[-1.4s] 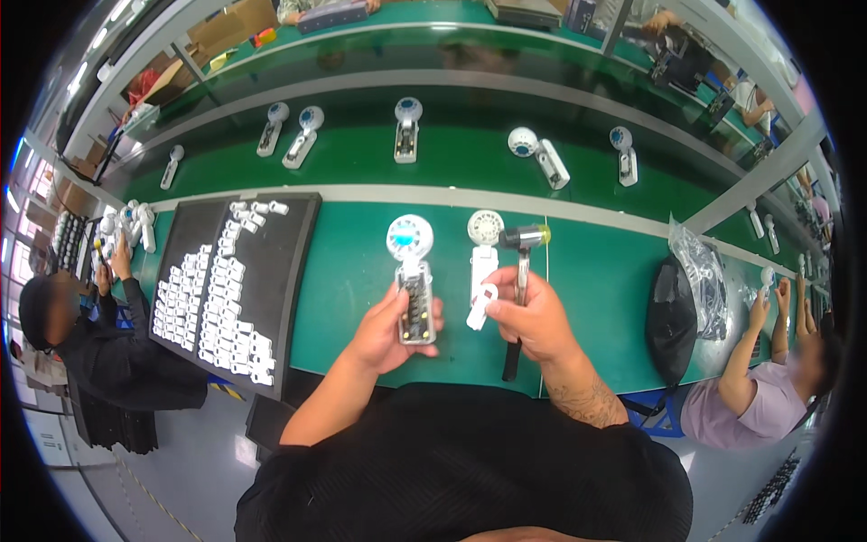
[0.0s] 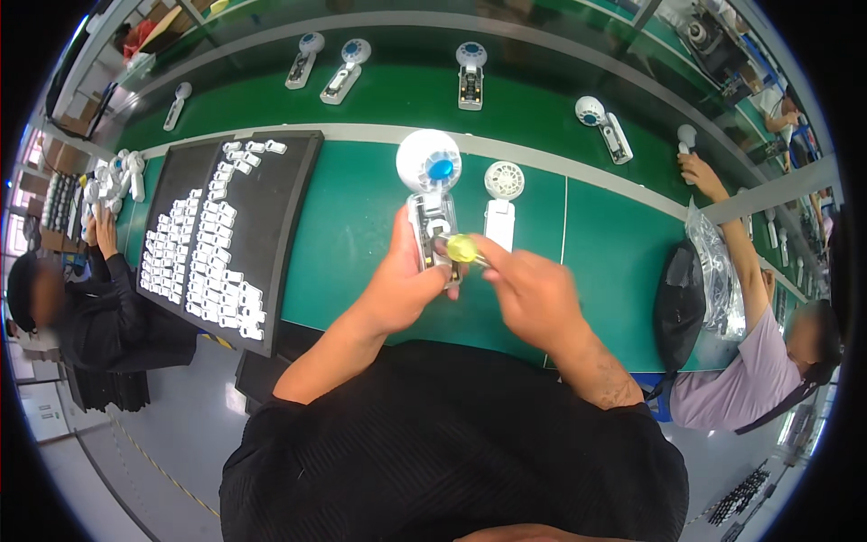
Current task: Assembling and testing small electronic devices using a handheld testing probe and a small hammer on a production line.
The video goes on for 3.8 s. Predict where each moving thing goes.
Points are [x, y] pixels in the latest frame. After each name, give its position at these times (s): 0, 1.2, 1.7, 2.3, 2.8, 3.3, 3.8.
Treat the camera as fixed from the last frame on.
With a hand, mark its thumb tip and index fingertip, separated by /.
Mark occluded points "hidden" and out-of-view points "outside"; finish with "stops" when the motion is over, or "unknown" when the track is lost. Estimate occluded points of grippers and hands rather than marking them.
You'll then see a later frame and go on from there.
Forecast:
small hammer with yellow tip: [471, 255] [532, 194] [603, 180] [583, 178] [566, 174] [549, 86] [546, 225]
white handheld fan: [431, 206] [382, 221] [380, 222] [378, 206] [446, 61] stops
white handheld fan: [305, 61] [305, 61] [305, 61] [305, 61] [346, 42] [356, 119] [376, 180]
white handheld fan: [470, 76] [470, 76] [470, 76] [470, 76] [470, 76] [543, 67] [481, 208]
small white plastic cover: [438, 233] [392, 248] [386, 247] [382, 230] hidden hidden hidden
left hand: [445, 266]/[435, 202] [398, 255]/[412, 228] [388, 249]/[401, 231] [390, 241]/[395, 216] [363, 74]/[360, 62] [362, 169]/[366, 155] [409, 250]/[415, 221]
right hand: [518, 292]/[511, 259] [545, 211]/[541, 194] [601, 198]/[590, 183] [584, 198]/[573, 182] [556, 189]/[556, 180] [532, 103]/[548, 106] [526, 245]/[540, 254]

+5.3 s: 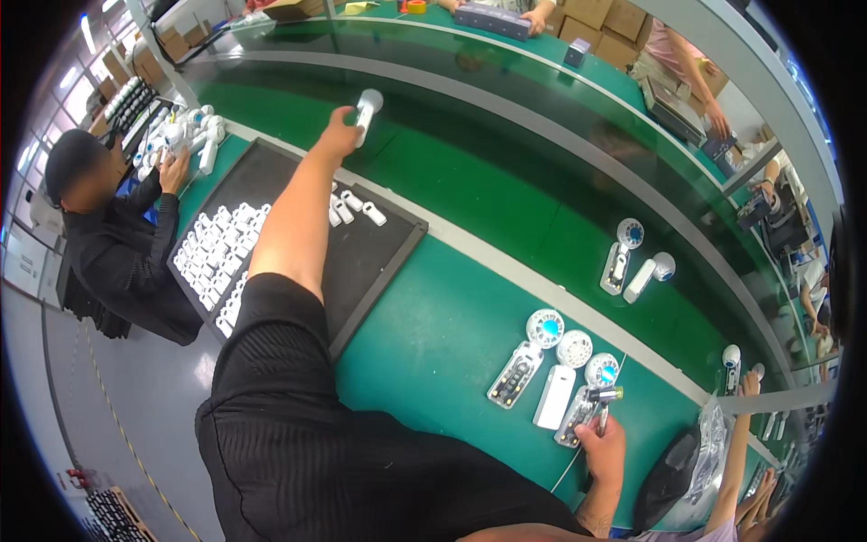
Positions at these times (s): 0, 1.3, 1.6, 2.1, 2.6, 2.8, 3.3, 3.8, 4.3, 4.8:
small hammer with yellow tip: [603, 408] [637, 414] [579, 403] [615, 420] [565, 381] [563, 381] [530, 394] [597, 482] [629, 393] [665, 384]
white handheld fan: [366, 117] [457, 512] outside [556, 431] [569, 416] [572, 413] [549, 382] [544, 383] [520, 380] [523, 374]
small white plastic cover: hidden hidden [525, 459] [569, 450] [541, 419] [542, 416] [520, 394] [517, 395] [496, 386] [502, 382]
left hand: [361, 132]/[358, 120] [476, 411]/[490, 386] [501, 465]/[521, 447] [497, 407]/[510, 365] [513, 425]/[522, 357] [511, 421]/[524, 357] [496, 407]/[507, 347] [492, 405]/[504, 341] [480, 375]/[497, 348] [479, 374]/[497, 348]
right hand: [578, 430]/[589, 433] [591, 426]/[595, 415] [529, 436]/[534, 407] [560, 439]/[573, 413] [510, 409]/[531, 390] [510, 406]/[530, 391] [536, 435]/[546, 415] [529, 414]/[535, 390] [618, 409]/[622, 391] [654, 399]/[655, 379]

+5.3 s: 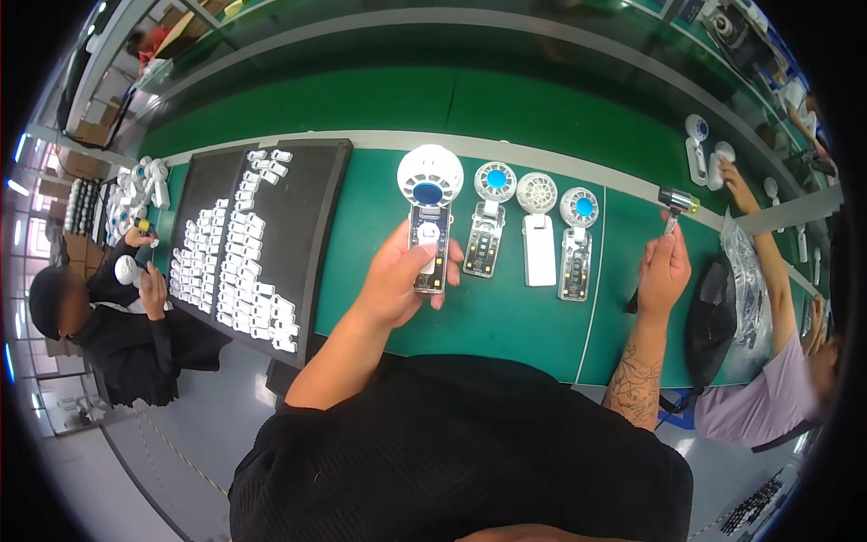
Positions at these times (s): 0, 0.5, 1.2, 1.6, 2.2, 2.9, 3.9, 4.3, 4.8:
small hammer with yellow tip: [673, 215] [660, 213] [660, 209] [656, 204] [660, 202] [659, 201] [555, 215] [581, 235] [553, 246]
white handheld fan: [488, 220] [488, 220] [488, 220] [486, 217] [231, 180] [260, 198] [477, 279] [443, 239] [452, 232]
white handheld fan: [429, 220] [411, 215] [380, 70] stops
small white plastic cover: [428, 244] [421, 240] hidden hidden [576, 120] stops
small white plastic cover: hidden hidden hidden hidden hidden hidden hidden [524, 279] [498, 285]
left hand: [429, 246]/[448, 219] [407, 222]/[431, 221] [483, 230]/[457, 199] [476, 242]/[466, 229] [253, 199]/[248, 176] [273, 226]/[255, 209] [490, 313]/[482, 250] [440, 254]/[460, 235] [452, 275]/[459, 233]
right hand: [668, 234]/[664, 210] [655, 233]/[652, 209] [656, 231]/[651, 207] [652, 228]/[648, 205] [658, 226]/[653, 203] [656, 227]/[651, 205] [526, 268]/[522, 244] [528, 287]/[533, 254] [504, 295]/[509, 263]

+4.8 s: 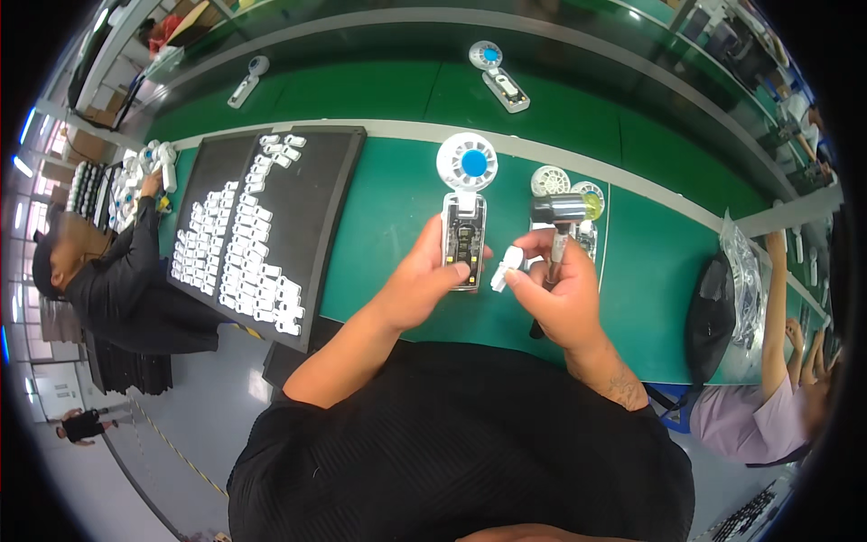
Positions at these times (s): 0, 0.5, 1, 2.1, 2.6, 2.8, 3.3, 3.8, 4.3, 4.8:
small hammer with yellow tip: [561, 232] [548, 220] [564, 239] [600, 335] [514, 259] [618, 205] [659, 209] [642, 209] [620, 208] [610, 208]
white handheld fan: [465, 213] [495, 215] [473, 198] [453, 199] [439, 205] [421, 212] [434, 207] [461, 192] [464, 182] [478, 120]
small white plastic cover: [507, 268] [545, 256] [499, 220] [460, 213] [444, 220] [418, 225] [435, 215] [468, 200] [469, 195] [479, 136]
left hand: [462, 257]/[469, 218] [500, 285]/[476, 209] [470, 262]/[470, 205] [460, 264]/[454, 201] [437, 248]/[444, 210] [424, 232]/[442, 213] [424, 237]/[443, 213] [434, 229]/[449, 210] [436, 209]/[453, 214] [473, 173]/[476, 166]
right hand: [512, 278]/[518, 247] [498, 264]/[510, 236] [556, 263]/[550, 251] [508, 268]/[496, 235] [535, 276]/[524, 250] [620, 231]/[617, 206] [660, 231]/[657, 213] [645, 228]/[643, 213] [626, 227]/[623, 215] [619, 227]/[617, 216]

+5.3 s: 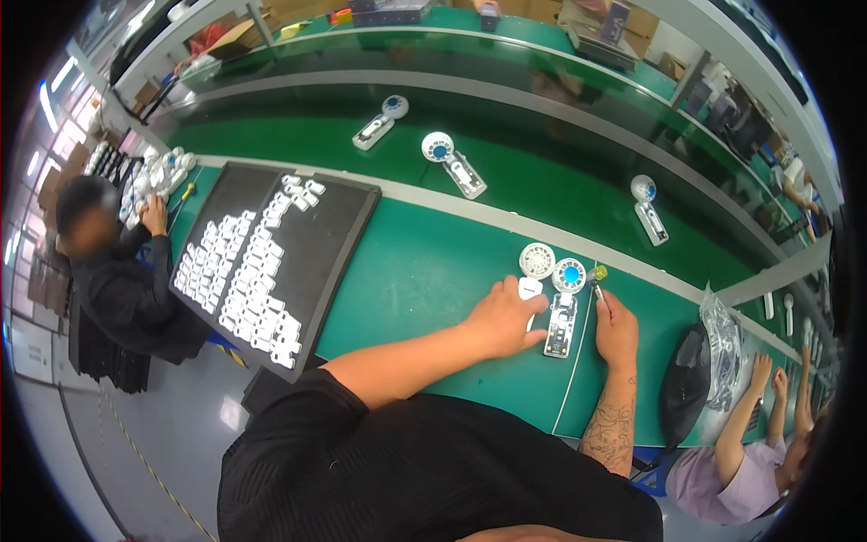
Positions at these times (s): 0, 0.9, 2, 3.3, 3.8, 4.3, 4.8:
small hammer with yellow tip: [596, 283] [599, 284] [467, 259] [535, 270] [533, 281] [532, 287] [510, 285]
white handheld fan: [532, 285] [295, 184] [401, 278] [437, 296] [428, 279] [426, 279] [458, 278]
small white plastic cover: hidden hidden [440, 287] [490, 318] [480, 318] [477, 325] [471, 313]
left hand: [535, 332]/[544, 303] [311, 196]/[296, 189] [427, 305]/[418, 283] [442, 300]/[458, 288] [421, 287]/[445, 283] [420, 294]/[444, 282] [472, 333]/[463, 271]
right hand: [602, 303]/[601, 293] [606, 303]/[606, 293] [447, 298]/[449, 277] [491, 322]/[495, 293] [480, 324]/[491, 297] [480, 332]/[489, 307] [469, 320]/[484, 298]

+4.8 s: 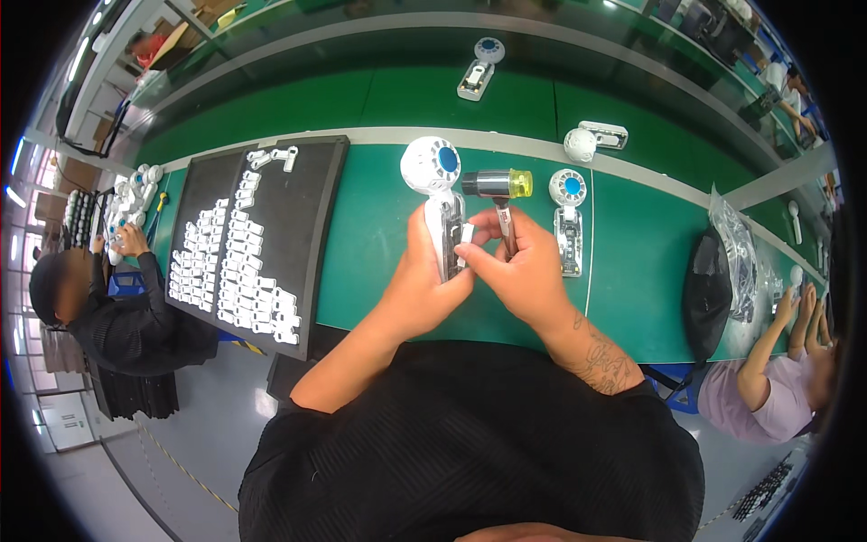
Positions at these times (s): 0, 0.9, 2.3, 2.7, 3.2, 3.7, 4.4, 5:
small hammer with yellow tip: [501, 206] [629, 318] [458, 249] [467, 222] [568, 268] [474, 264] [473, 238] [649, 199]
white handheld fan: [442, 209] [422, 203] [401, 198] [422, 205] [420, 204] [421, 210] [424, 199] [419, 211]
small white plastic cover: [465, 244] [433, 227] [414, 225] [427, 238] [427, 227] [426, 234] [428, 223] [420, 234]
left hand: [471, 266]/[447, 201] [443, 250]/[434, 199] [417, 269]/[410, 199] [438, 266]/[428, 204] [426, 251]/[427, 203] [402, 219]/[429, 203] [409, 226]/[427, 205] [434, 254]/[435, 211]
right hand: [465, 252]/[476, 226] [538, 289]/[535, 252] [492, 270]/[473, 241] [480, 238]/[469, 201] [540, 276]/[536, 243] [486, 284]/[466, 254] [502, 254]/[489, 231] [648, 221]/[649, 207]

